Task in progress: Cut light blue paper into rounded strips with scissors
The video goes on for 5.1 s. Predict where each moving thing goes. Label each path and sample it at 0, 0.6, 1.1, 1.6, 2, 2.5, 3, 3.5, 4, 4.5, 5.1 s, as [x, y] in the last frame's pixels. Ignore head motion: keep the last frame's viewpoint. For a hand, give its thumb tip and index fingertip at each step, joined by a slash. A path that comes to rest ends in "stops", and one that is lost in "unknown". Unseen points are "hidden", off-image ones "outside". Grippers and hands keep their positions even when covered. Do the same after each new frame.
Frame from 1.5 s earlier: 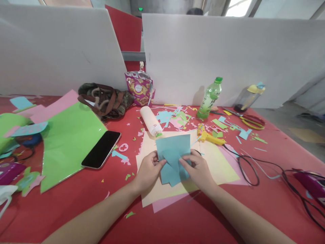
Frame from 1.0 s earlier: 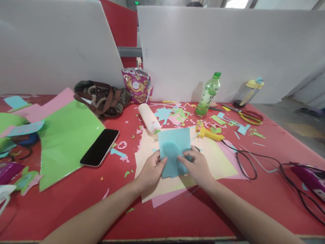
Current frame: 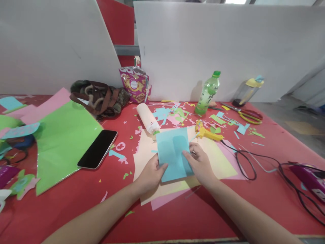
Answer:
large light blue paper sheets: [174, 155] [170, 153] [173, 156] [173, 156] [164, 145] [165, 145] [164, 145] [171, 142] [156, 139] [156, 139] [155, 136]
small light blue paper strip: [182, 153] [195, 142] [202, 143] stops
black-handled scissors: [194, 151] [194, 151] [194, 151] [194, 151] [194, 151] [194, 151] [194, 151] [194, 151] [194, 151] [184, 151] [184, 153]
left hand: [171, 161]/[171, 154] [166, 160]/[163, 150] [170, 163]/[168, 153] [170, 163]/[169, 155] [162, 155]/[160, 151] [164, 157]/[164, 156] [164, 158]/[166, 157] [159, 155]/[150, 148] [154, 152]/[154, 148] [152, 152]/[153, 142] [150, 148]/[151, 140]
right hand: [184, 151]/[191, 157] [197, 142]/[198, 138] [181, 157]/[179, 148] [182, 157]/[180, 148] [178, 154]/[180, 145] [174, 160]/[177, 164] [174, 159]/[176, 165] [176, 158]/[178, 165] [183, 156]/[179, 157] [192, 151]/[189, 152] [189, 155]/[185, 154]

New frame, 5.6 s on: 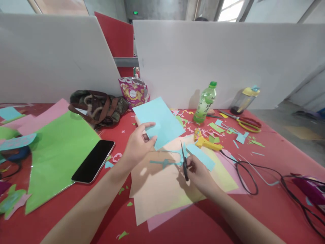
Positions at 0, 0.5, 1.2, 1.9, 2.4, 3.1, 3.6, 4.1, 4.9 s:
large light blue paper sheets: [159, 123] [163, 129] [168, 131] [167, 131] [167, 131] [167, 131] [166, 131] [166, 131] [171, 136]
black-handled scissors: [184, 163] [180, 168] stops
left hand: [156, 137]/[155, 125] [163, 146]/[160, 131] [164, 149]/[163, 133] [163, 149]/[162, 132] [162, 149]/[163, 131] [162, 150]/[163, 132] [162, 150]/[163, 131] [162, 150]/[163, 131] [165, 154]/[166, 146]
right hand: [181, 166]/[188, 167] [185, 177]/[179, 174] [187, 176]/[183, 176] [184, 176]/[182, 175] [183, 178]/[183, 175] [183, 179]/[183, 175] [181, 180]/[184, 174] [181, 180]/[185, 174] [188, 176]/[183, 175]

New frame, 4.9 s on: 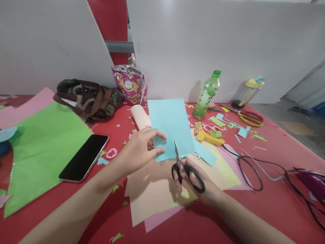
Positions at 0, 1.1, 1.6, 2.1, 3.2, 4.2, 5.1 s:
large light blue paper sheets: [171, 129] [172, 133] [172, 133] [171, 133] [170, 134] [165, 135] [173, 142]
left hand: [164, 149]/[165, 141] [168, 154]/[169, 145] [167, 153]/[169, 143] [168, 153]/[169, 143] [167, 153]/[168, 143] [160, 153]/[161, 143] [173, 165]/[173, 150]
right hand: [191, 174]/[185, 172] [189, 171]/[184, 172] [188, 171]/[184, 171] [186, 172]/[184, 171] [183, 172]/[187, 170] [191, 162]/[187, 174] [193, 167]/[185, 169]

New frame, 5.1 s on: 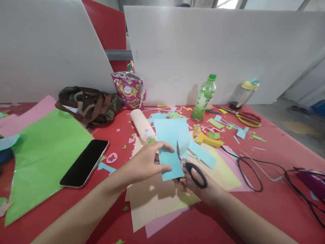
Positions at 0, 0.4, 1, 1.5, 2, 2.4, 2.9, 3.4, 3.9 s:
right hand: [191, 169]/[184, 171] [191, 170]/[183, 170] [188, 168]/[182, 170] [185, 166]/[182, 171] [184, 166]/[182, 171] [183, 167]/[184, 171] [179, 167]/[185, 170] stops

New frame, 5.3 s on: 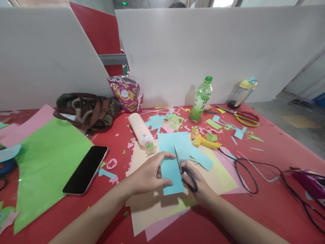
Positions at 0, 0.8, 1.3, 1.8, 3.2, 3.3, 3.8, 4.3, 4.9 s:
large light blue paper sheets: [174, 159] [174, 159] [174, 159] [176, 161] [173, 163] [174, 164] [173, 164] [171, 165] [170, 166]
left hand: [173, 183]/[174, 160] [173, 180]/[174, 158] [173, 183]/[172, 150] [175, 185]/[174, 152] [170, 189]/[172, 152] [171, 191]/[173, 152] [170, 192]/[174, 153] [166, 193]/[172, 154] [165, 196]/[172, 153]

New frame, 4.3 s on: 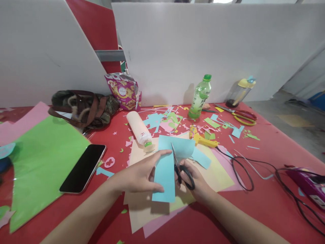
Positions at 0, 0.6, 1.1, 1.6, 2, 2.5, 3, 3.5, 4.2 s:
large light blue paper sheets: [169, 163] [168, 165] [166, 167] [161, 169] [155, 173] [153, 181] [155, 153] [173, 169] [172, 174]
black-handled scissors: [178, 167] [178, 167] [179, 168] [176, 170] [175, 172] [176, 174] [177, 170] [184, 159] [183, 168]
left hand: [164, 191]/[170, 152] [163, 194]/[170, 152] [161, 197]/[172, 155] [153, 199]/[167, 157] [144, 203]/[165, 159] [141, 207]/[167, 166] [153, 174]/[156, 139] [175, 190]/[176, 154] [172, 161]/[170, 160]
right hand: [182, 172]/[181, 171] [183, 173]/[181, 171] [183, 174]/[182, 172] [182, 176]/[181, 173] [184, 178]/[181, 175] [188, 178]/[184, 181] [184, 179]/[181, 174] [177, 169]/[188, 163] [174, 173]/[186, 167]

